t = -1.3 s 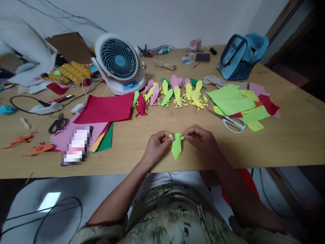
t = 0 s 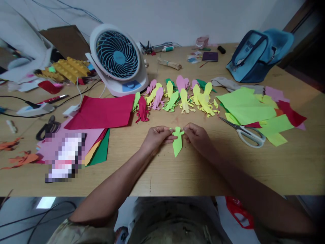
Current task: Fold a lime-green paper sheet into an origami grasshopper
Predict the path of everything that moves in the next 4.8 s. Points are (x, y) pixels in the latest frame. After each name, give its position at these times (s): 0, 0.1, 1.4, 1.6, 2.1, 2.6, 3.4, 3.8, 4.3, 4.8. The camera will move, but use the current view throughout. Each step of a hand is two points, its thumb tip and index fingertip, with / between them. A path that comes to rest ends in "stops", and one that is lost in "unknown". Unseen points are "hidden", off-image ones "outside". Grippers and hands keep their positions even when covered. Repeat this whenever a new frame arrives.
lime-green partly folded origami grasshopper: (177, 141) (178, 141) (179, 134) (176, 133) (176, 136) (173, 136) (178, 146) (178, 150) (175, 152) (174, 147)
left hand: (176, 130)/(173, 133) (176, 130)/(173, 133) (178, 130)/(176, 134) (176, 129)/(173, 133) (178, 132)/(174, 138) (172, 129)/(176, 136) (175, 143)/(176, 144) (171, 146)/(176, 147) (172, 157)/(172, 155) (173, 155)/(170, 154)
right hand: (183, 128)/(186, 135) (183, 127)/(186, 135) (179, 132)/(182, 133) (179, 133)/(180, 134) (183, 131)/(182, 124) (181, 135)/(180, 124) (186, 137)/(184, 138) (179, 152)/(178, 151) (178, 153)/(178, 153) (177, 148)/(180, 154)

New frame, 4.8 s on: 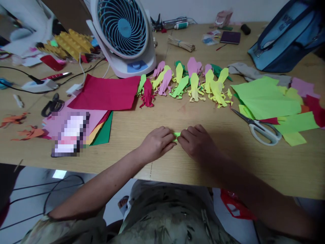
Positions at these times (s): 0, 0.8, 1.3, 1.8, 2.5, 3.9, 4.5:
lime-green partly folded origami grasshopper: (177, 136) (174, 143) stops
left hand: (176, 143)/(173, 142) (165, 149)/(165, 147) (170, 147)/(168, 148) (172, 145)/(170, 146) (165, 145)/(165, 146) (163, 158)/(167, 147) (165, 158)/(170, 148)
right hand: (181, 137)/(183, 144) (180, 144)/(182, 149) stops

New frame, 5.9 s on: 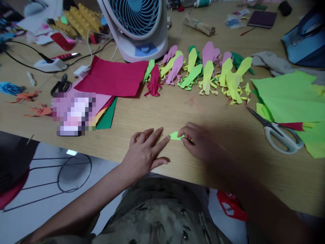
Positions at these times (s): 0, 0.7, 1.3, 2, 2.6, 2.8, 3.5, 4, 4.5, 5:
lime-green partly folded origami grasshopper: (177, 136) (178, 136) (178, 137) (179, 138) (180, 137) (179, 137) (181, 135) (181, 139) (180, 150) (180, 151)
left hand: (169, 164)/(169, 139) (181, 162)/(181, 141) (182, 170)/(183, 142) (185, 166)/(183, 143) (177, 165)/(174, 141) (173, 162)/(170, 142) (172, 140)/(174, 144) (176, 141)/(177, 140) (170, 149)/(175, 147) (175, 149)/(178, 148)
right hand: (185, 139)/(180, 140) (189, 137)/(184, 137) (190, 137)/(184, 137) (189, 137)/(183, 137) (189, 136)/(182, 137) (189, 137)/(182, 137) (190, 135)/(183, 135) (192, 138)/(183, 140) (186, 159)/(182, 152) (187, 158)/(178, 152)

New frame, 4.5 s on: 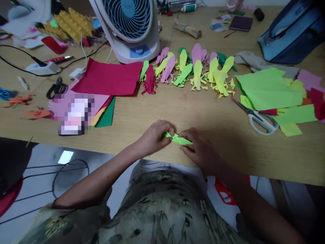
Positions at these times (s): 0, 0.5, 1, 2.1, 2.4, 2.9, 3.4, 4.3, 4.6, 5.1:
left hand: (169, 138)/(174, 136) (173, 138)/(176, 137) (177, 141)/(174, 140) (170, 146)/(176, 144) (168, 147)/(177, 145) (167, 148)/(179, 143) (177, 140)/(176, 141) stops
right hand: (184, 146)/(180, 140) (185, 146)/(176, 140) (184, 141)/(182, 143) (181, 141)/(180, 143) (181, 140)/(180, 142) (187, 142)/(186, 145) (190, 143)/(189, 145) (198, 149)/(191, 144) (193, 151)/(187, 144) (193, 151)/(187, 144)

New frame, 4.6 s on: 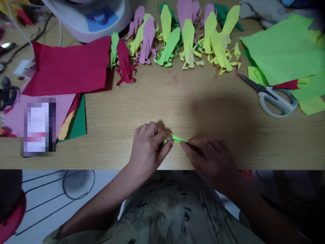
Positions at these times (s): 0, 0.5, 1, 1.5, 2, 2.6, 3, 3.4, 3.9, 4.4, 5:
lime-green partly folded origami grasshopper: (174, 138) (174, 138) (173, 137) (174, 138) (173, 137) (172, 136) (170, 135) (168, 136) stops
left hand: (172, 140)/(169, 141) (170, 139)/(168, 142) (171, 142)/(176, 140) (170, 152)/(181, 141) (166, 154)/(181, 142) (167, 153)/(179, 142) (165, 152)/(179, 142) (165, 153)/(177, 143) (155, 150)/(168, 141) (157, 157)/(169, 144) (158, 156)/(171, 145)
right hand: (191, 153)/(182, 145) (190, 152)/(183, 145) (193, 154)/(185, 146) (189, 159)/(184, 146) (196, 159)/(190, 142) (191, 157)/(187, 144) (183, 156)/(181, 141) (178, 155)/(177, 140) (179, 156)/(174, 142) stops

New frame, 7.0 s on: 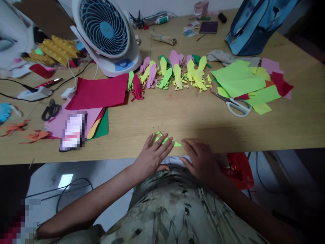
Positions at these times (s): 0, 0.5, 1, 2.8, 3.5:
lime-green partly folded origami grasshopper: (166, 140) (169, 148) (171, 137) (160, 103) (165, 108)
white-handled scissors: (232, 103) (232, 103) (232, 103) hidden (190, 157)
left hand: (172, 169)/(174, 145) (167, 164)/(174, 149) (172, 155)/(173, 147) (166, 104)/(171, 102) (171, 108)/(167, 114)
right hand: (181, 157)/(182, 143) (183, 158)/(178, 155) (187, 150)/(188, 158) unknown

